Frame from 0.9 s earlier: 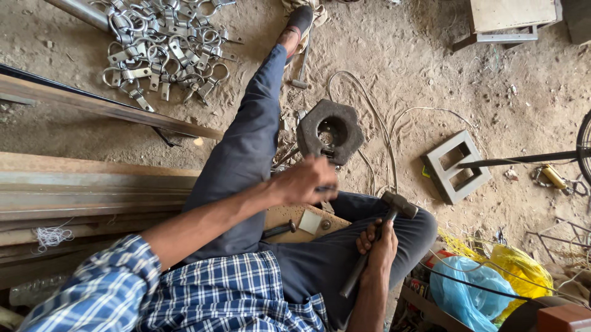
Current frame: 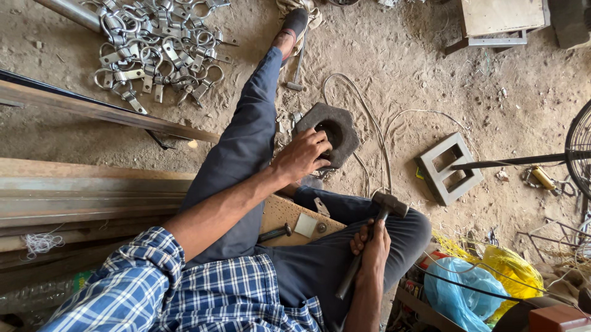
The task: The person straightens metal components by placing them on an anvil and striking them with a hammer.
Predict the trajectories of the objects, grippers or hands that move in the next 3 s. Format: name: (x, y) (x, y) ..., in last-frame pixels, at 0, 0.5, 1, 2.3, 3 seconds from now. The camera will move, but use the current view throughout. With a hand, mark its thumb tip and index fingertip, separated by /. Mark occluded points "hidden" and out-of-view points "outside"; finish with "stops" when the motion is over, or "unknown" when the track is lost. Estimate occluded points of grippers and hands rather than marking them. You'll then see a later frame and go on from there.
dark steel hammer: (372, 232) (372, 232) (373, 232) (350, 185) (345, 180)
small metal clamp piece: (325, 154) (328, 139) (323, 147) stops
left hand: (328, 164)/(326, 150) (328, 137)/(328, 130) (323, 155)/(325, 144) stops
right hand: (383, 220)/(368, 223) (383, 220)/(368, 222) (384, 220)/(369, 222) (348, 179)/(345, 188) (348, 173)/(338, 180)

